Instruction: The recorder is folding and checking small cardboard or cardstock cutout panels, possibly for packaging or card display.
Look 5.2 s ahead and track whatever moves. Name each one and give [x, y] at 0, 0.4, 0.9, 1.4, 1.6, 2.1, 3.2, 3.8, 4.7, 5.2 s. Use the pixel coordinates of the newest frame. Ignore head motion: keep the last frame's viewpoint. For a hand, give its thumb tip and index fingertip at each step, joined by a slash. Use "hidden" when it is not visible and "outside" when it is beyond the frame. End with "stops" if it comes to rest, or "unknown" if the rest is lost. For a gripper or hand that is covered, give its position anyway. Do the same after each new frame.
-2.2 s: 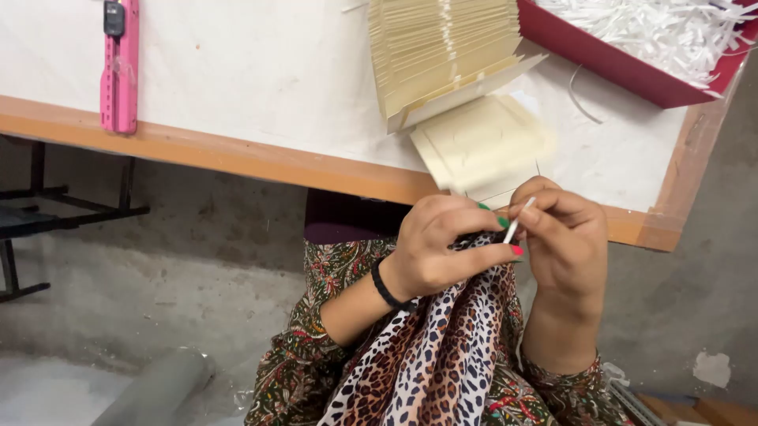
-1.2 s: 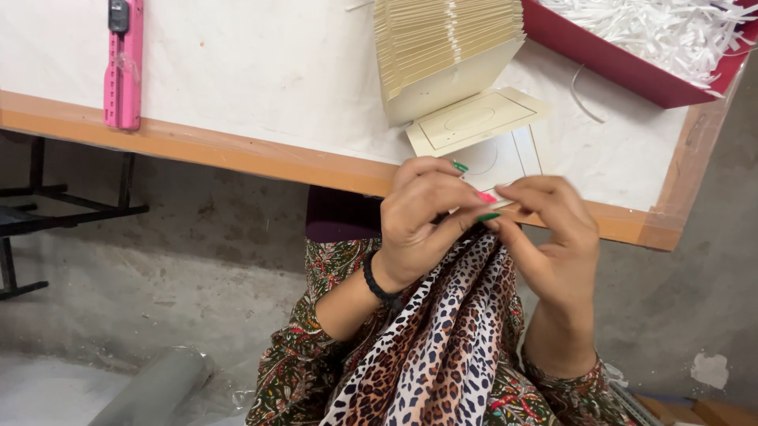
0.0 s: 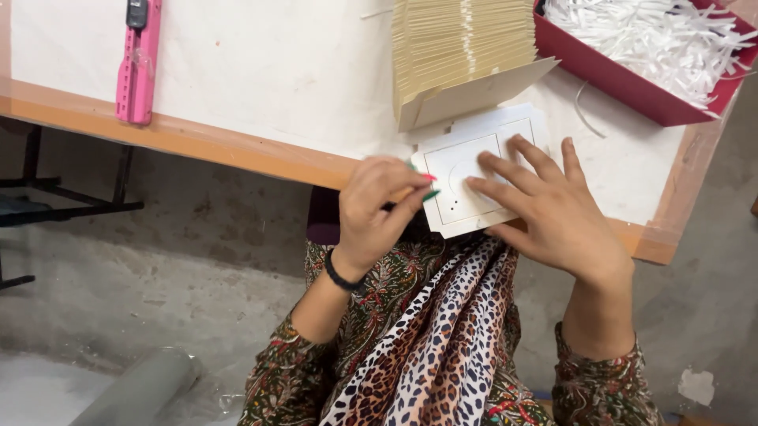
stack of cream cards: [464, 50] [464, 50] [464, 50] [456, 28] [457, 16] outside outside outside outside outside
cream die-cut card: [483, 169] [470, 119] [477, 88] [457, 89] [458, 80] [454, 44] [466, 64] [463, 64] stops
left hand: [430, 189]/[423, 179] [412, 181]/[408, 166] [414, 156]/[397, 118] [410, 105]/[399, 92] [413, 87]/[400, 76] [413, 46]/[393, 42] [389, 91]/[364, 42] [415, 97]/[387, 42] [393, 90]/[362, 18] [395, 92]/[386, 50]
right hand: [488, 229]/[471, 177] [518, 115]/[521, 100] [500, 104]/[578, 10] [487, 91]/[541, 17] [486, 67]/[534, 1] [489, 38]/outside [515, 74]/outside [504, 32]/outside [484, 41]/outside [485, 36]/outside

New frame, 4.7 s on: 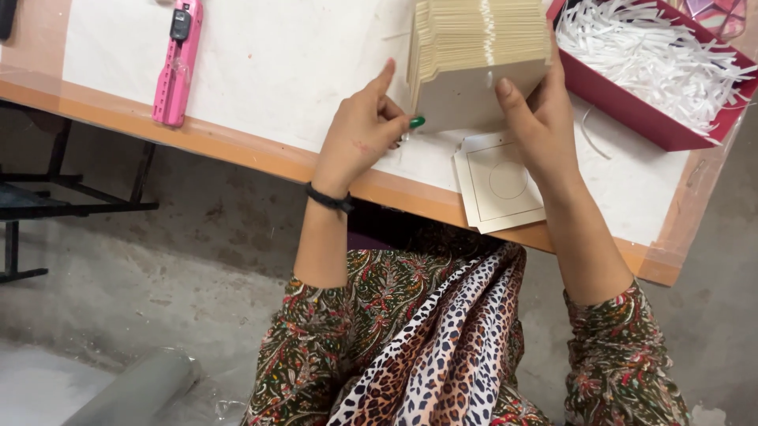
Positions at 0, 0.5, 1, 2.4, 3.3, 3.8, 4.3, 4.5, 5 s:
stack of cream cards: [481, 43] [480, 40] [479, 41] [469, 55] [500, 70] stops
cream die-cut card: [478, 99] [479, 98] [478, 98] [468, 113] [486, 139] stops
cream die-cut card: [507, 181] [507, 181] [507, 181] [507, 181] [507, 181] [507, 181] [522, 221] [525, 233] [558, 258]
short white ribbon: [405, 137] [407, 139] hidden hidden [477, 260] hidden hidden hidden hidden
left hand: [415, 120]/[391, 57] [416, 123]/[410, 85] [422, 128]/[410, 77] [435, 104]/[445, 48] [476, 247]/[472, 196] [483, 254]/[476, 225] [478, 268]/[455, 197] [478, 267]/[461, 200] [486, 273]/[482, 216]
right hand: [501, 84]/[538, 23] [501, 79]/[526, 41] [500, 84]/[526, 45] [490, 104]/[509, 46] [492, 284]/[478, 254] [488, 268]/[488, 260] [536, 228]/[539, 227] [537, 228]/[539, 230] [570, 243]/[571, 243]

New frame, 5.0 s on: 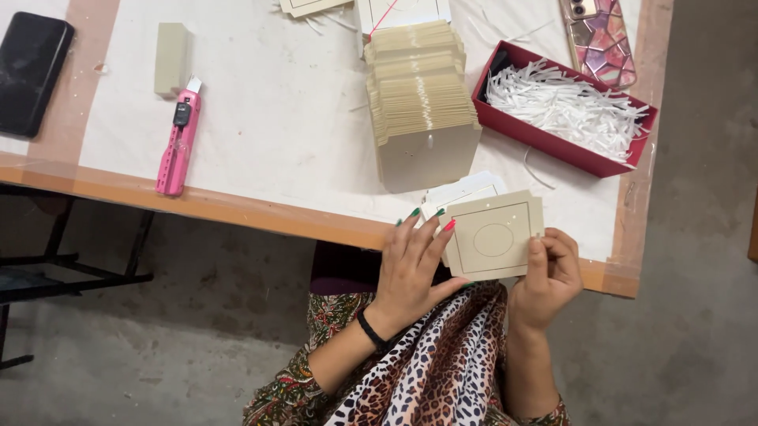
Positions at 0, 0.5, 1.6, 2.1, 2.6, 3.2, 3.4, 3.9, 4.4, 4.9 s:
cream die-cut card: [494, 239] [501, 245] [511, 236] [516, 238] [510, 244] [500, 246] [492, 240] [474, 231] [461, 213] [458, 200]
short white ribbon: hidden [511, 270] [482, 272] [483, 275] [489, 276] hidden hidden hidden [496, 257] [483, 261]
left hand: [465, 280]/[448, 225] [453, 259]/[469, 244] [476, 277]/[480, 256] [475, 275]/[479, 260] [470, 274]/[478, 258] [454, 278]/[464, 264] [461, 280]/[473, 270] [466, 286]/[481, 277] [460, 281]/[477, 272] [480, 254]/[468, 243]
right hand: [536, 241]/[537, 241] [508, 274]/[515, 269] [486, 269]/[491, 265] [484, 270]/[492, 265] [497, 277]/[497, 270] [506, 260]/[511, 256] [509, 260]/[513, 256] [508, 263]/[508, 257] [504, 271]/[507, 253] [497, 265]/[495, 255]

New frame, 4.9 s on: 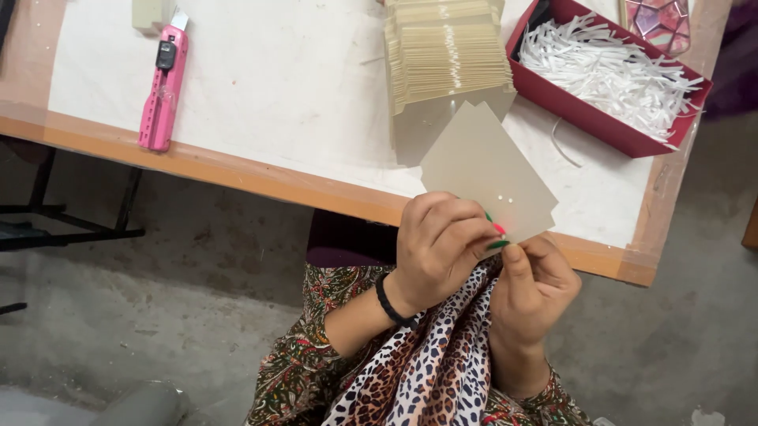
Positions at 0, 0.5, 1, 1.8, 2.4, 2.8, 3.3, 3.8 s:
cream die-cut card: [488, 175] [508, 193] [509, 205] [460, 191] [445, 128] [443, 116] stops
short white ribbon: [501, 243] [484, 247] [487, 243] [485, 230] [462, 148] [449, 98] stops
left hand: [499, 235]/[489, 223] [481, 233]/[471, 223] [493, 255]/[491, 246] [482, 243]/[466, 236] [468, 221]/[462, 210] [459, 213]/[456, 206] [457, 213]/[454, 203] [455, 217]/[457, 208]
right hand: [513, 246]/[511, 235] [497, 250]/[499, 242] [514, 249]/[512, 241] [490, 259]/[499, 244] [483, 90]/[486, 89] [483, 125]/[483, 71] [576, 67]/[580, 57] [615, 60]/[617, 48]

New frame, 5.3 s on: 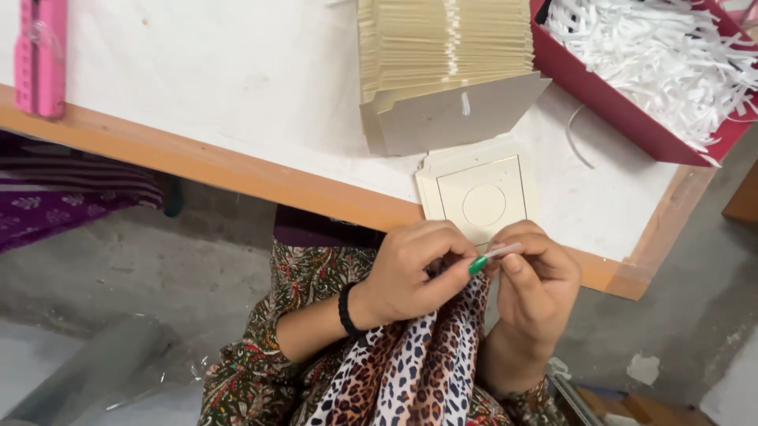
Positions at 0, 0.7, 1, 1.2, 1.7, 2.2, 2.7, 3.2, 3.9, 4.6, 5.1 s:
cream die-cut card: [483, 201] [483, 201] [483, 201] [483, 201] [483, 201] [483, 201] [483, 201] [483, 201] [501, 211] [514, 236] [511, 234]
short white ribbon: [502, 250] [482, 266] [474, 266] [468, 269] [468, 281] [467, 273] hidden hidden hidden [485, 261] [496, 259]
left hand: [469, 264]/[467, 259] [450, 281]/[468, 286] [446, 286]/[459, 295] [454, 298]/[458, 297] [450, 301]/[464, 307] [462, 282]/[459, 254] [458, 273]/[448, 220] [450, 266]/[444, 224] [465, 245]/[464, 183] [461, 264]/[472, 246] [467, 266]/[465, 255]
right hand: [508, 261]/[500, 249] [494, 263]/[484, 258] [483, 274]/[477, 261] [478, 268]/[475, 264] [482, 271]/[478, 264] [469, 276]/[476, 268] [458, 286]/[465, 268] [460, 273]/[463, 266] [543, 240]/[548, 244] [482, 256]/[493, 256] [474, 259]/[484, 256]

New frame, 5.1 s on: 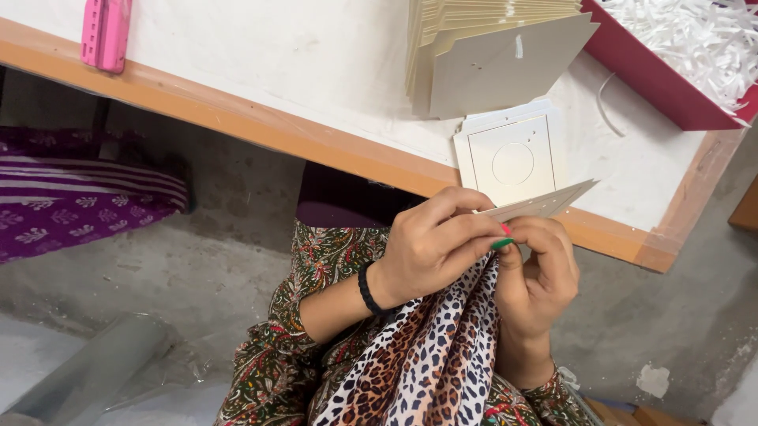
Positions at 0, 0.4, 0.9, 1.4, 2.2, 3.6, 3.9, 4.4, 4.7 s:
cream die-cut card: [542, 204] [540, 209] [543, 221] [557, 212] [527, 201] [523, 181] [539, 179] [531, 209] [533, 209]
short white ribbon: [523, 233] [532, 231] [543, 229] hidden hidden [518, 249] [516, 253] [512, 257] [509, 259]
left hand: [497, 237]/[497, 225] [496, 239]/[497, 226] [489, 236]/[512, 221] [488, 243]/[522, 232] [508, 263]/[536, 258] [506, 241]/[497, 228] [498, 247]/[501, 237] [495, 251]/[495, 251] [496, 256]/[495, 253]
right hand: [501, 233]/[511, 231] [503, 240]/[509, 234] [549, 231]/[550, 233] [550, 231]/[552, 235] [553, 239]/[550, 233] [523, 253]/[528, 235] [523, 258]/[526, 251] stops

